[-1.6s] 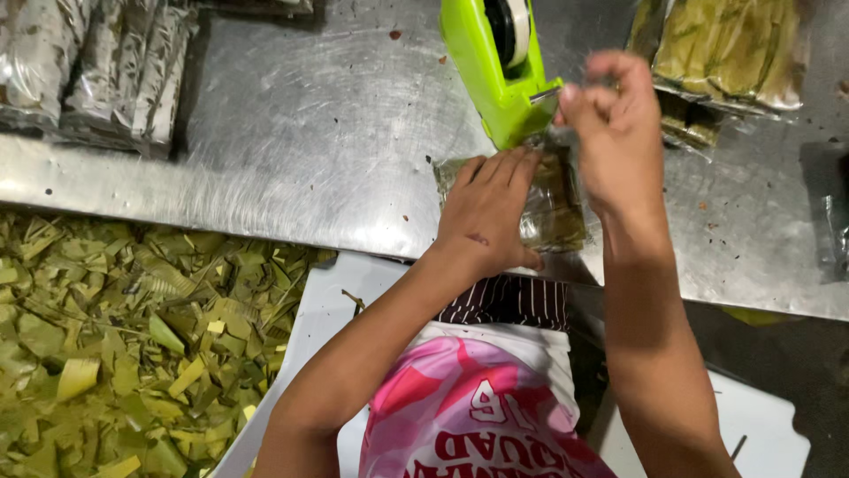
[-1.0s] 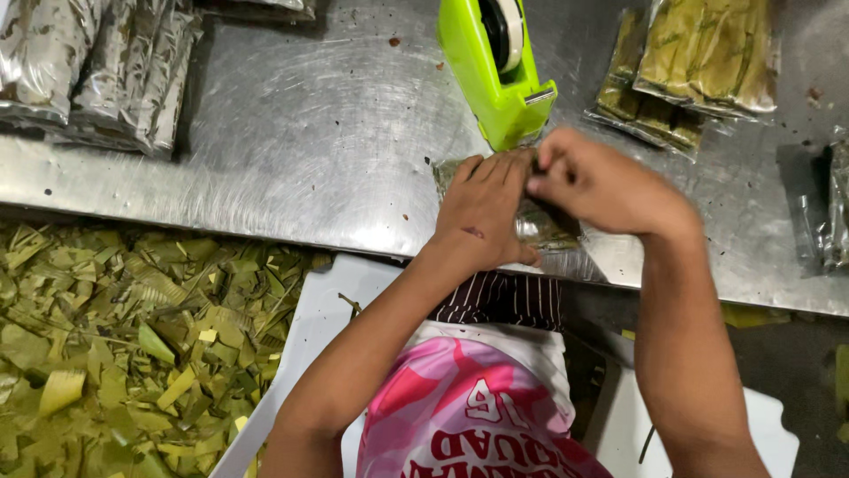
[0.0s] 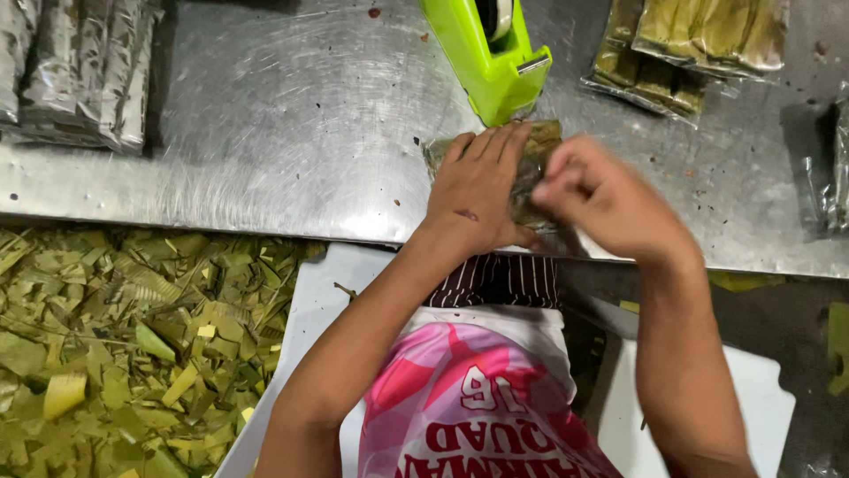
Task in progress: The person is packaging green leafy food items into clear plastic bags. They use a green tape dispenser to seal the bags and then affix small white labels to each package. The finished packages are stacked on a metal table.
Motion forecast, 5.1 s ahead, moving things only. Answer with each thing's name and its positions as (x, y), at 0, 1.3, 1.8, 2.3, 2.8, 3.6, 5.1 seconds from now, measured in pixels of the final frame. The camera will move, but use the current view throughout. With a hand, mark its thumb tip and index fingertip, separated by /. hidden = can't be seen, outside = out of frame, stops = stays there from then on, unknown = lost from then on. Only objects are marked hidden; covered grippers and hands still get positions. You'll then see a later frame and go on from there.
clear bag of green-brown leaf wraps: (501, 183) (527, 216) (523, 220) (523, 221) outside outside outside
clear bag of olive-green leaf wraps: outside outside outside outside outside outside (527, 186)
left hand: (532, 245)/(521, 124) (519, 293)/(567, 146) (523, 296)/(568, 142) (525, 290)/(575, 160) (650, 320)/(684, 155) (773, 249)/(808, 197) (540, 248)/(598, 218)
right hand: (535, 186)/(545, 169) (554, 162)/(558, 144) (553, 173)/(547, 146) (602, 173)/(586, 166) (828, 44)/outside outside (560, 136)/(562, 146)

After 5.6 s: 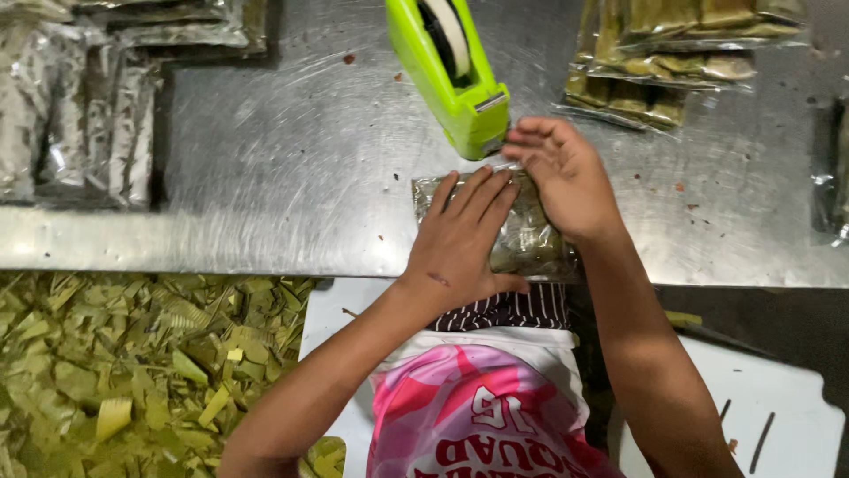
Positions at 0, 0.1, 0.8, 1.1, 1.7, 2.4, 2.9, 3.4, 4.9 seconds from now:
clear bag of olive-green leaf wraps: (494, 226) (493, 224) (502, 221) (496, 215) (498, 213) (507, 205) (496, 212) (498, 247) (496, 245)
left hand: (527, 293)/(513, 183) (525, 287)/(511, 179) (531, 274)/(501, 143) (531, 270)/(497, 136) (529, 275)/(499, 146) (537, 289)/(525, 147) (522, 277)/(504, 154) (499, 315)/(518, 188) (497, 319)/(517, 178)
right hand: (527, 151)/(525, 123) (533, 105)/(540, 71) (535, 136)/(556, 132) (539, 201)/(571, 172) (535, 135)/(553, 117) (558, 238)/(582, 202) (497, 71)/(518, 29) (534, 145)/(542, 135) (563, 212)/(625, 219)

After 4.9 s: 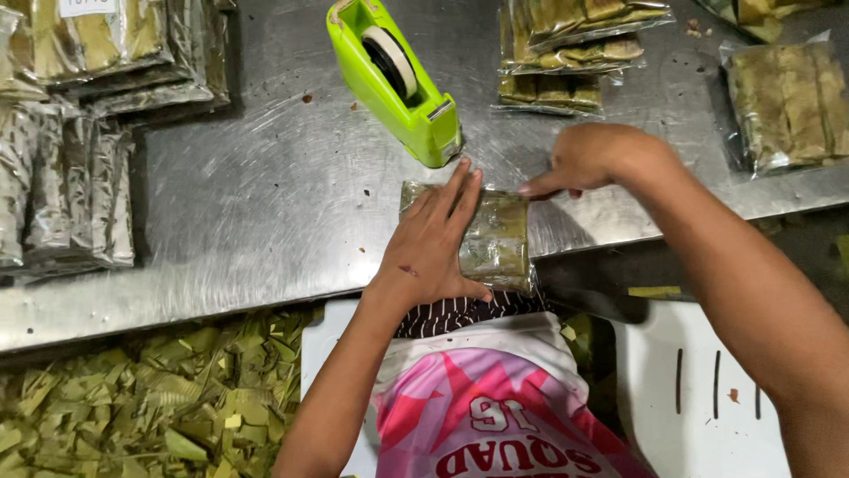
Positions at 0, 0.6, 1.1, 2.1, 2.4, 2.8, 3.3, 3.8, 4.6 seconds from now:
clear bag of olive-green leaf wraps: (470, 239) (479, 223) (530, 180) outside stops
clear bag of golden leaf wraps: (788, 106) (788, 106) (788, 106) (776, 110) (768, 134) (639, 198) (470, 222) (461, 227) (451, 226)
left hand: (485, 306)/(474, 172) (512, 287)/(485, 178) (533, 313)/(507, 208) (494, 300)/(480, 255) (532, 297)/(526, 257) (625, 240)/(658, 192) (463, 229)/(399, 194) (491, 278)/(485, 221) (485, 278)/(459, 179)
right hand: (523, 200)/(580, 197) (491, 236)/(491, 203) (554, 199)/(560, 154) (784, 89)/outside (768, 111)/(797, 99) (653, 171)/(728, 118) (483, 168)/(466, 172) (474, 172)/(480, 187) (452, 80)/(460, 49)

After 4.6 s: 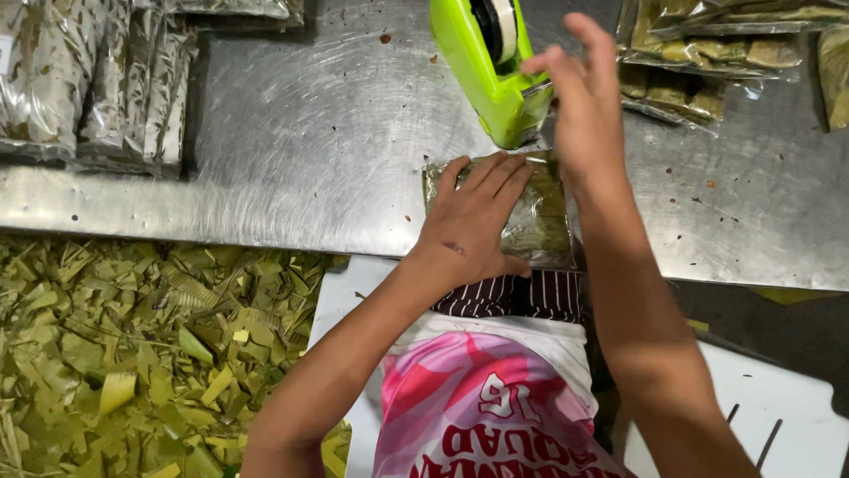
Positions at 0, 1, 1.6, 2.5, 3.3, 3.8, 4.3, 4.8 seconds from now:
clear bag of golden leaf wraps: (501, 212) (503, 213) (498, 210) (522, 240) (650, 264) (733, 227) (799, 197) (789, 199)
left hand: (525, 278)/(527, 166) (528, 287)/(518, 141) (522, 287)/(530, 147) (513, 317)/(542, 172) (608, 315)/(657, 176) outside outside outside
right hand: (554, 52)/(573, 15) (541, 41)/(556, 9) (535, 254)/(563, 224) (546, 188)/(550, 173) (663, 275)/(680, 240) unknown

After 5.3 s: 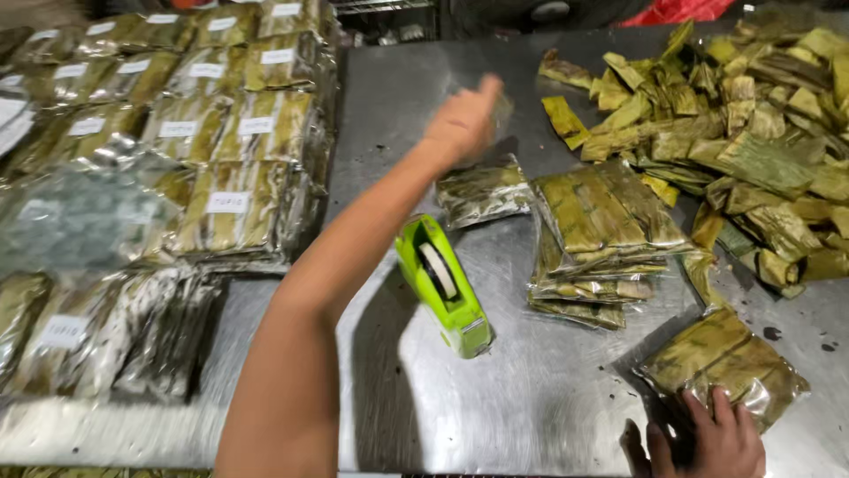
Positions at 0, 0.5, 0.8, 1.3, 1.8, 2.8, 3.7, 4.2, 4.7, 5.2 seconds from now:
clear bag of whitish leaf wraps: (478, 117) (490, 376) (490, 427) (481, 423) stops
left hand: (488, 115)/(493, 87) (454, 424)/(449, 400) outside/(489, 442) outside/(518, 469) outside/(505, 405) outside/(493, 360) outside/(496, 366) outside/(498, 365) outside/(506, 372) outside/(508, 373)
right hand: (658, 429)/(696, 394) (571, 364)/(552, 330) (512, 373)/(507, 366) (499, 372)/(511, 388) (502, 373)/(510, 379) (513, 412)/(526, 388) (512, 325)/(520, 289) (519, 370)/(532, 361) (530, 453)/(542, 423) (535, 387)/(559, 348)

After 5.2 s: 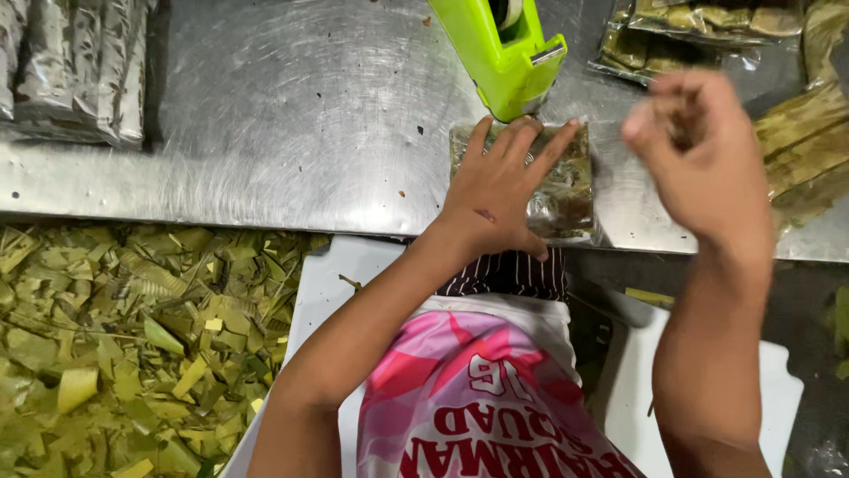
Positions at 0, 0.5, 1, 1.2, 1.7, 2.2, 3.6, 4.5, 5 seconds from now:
clear bag of whitish leaf wraps: (523, 182) (525, 186) (539, 209) (538, 207) (537, 201) (537, 201) (772, 242) (830, 148) outside
left hand: (541, 259)/(570, 121) (538, 258)/(562, 127) (526, 285)/(583, 146) (525, 281)/(588, 149) (537, 264)/(574, 149) (542, 271)/(574, 151) (630, 240)/(686, 128) outside outside
right hand: (620, 123)/(652, 84) (569, 81)/(587, 44) (573, 162)/(577, 150) (600, 172)/(624, 155) (556, 2)/outside (576, 96)/(606, 77) (797, 269)/(793, 259) (721, 201)/(776, 156) (825, 204)/(833, 161)

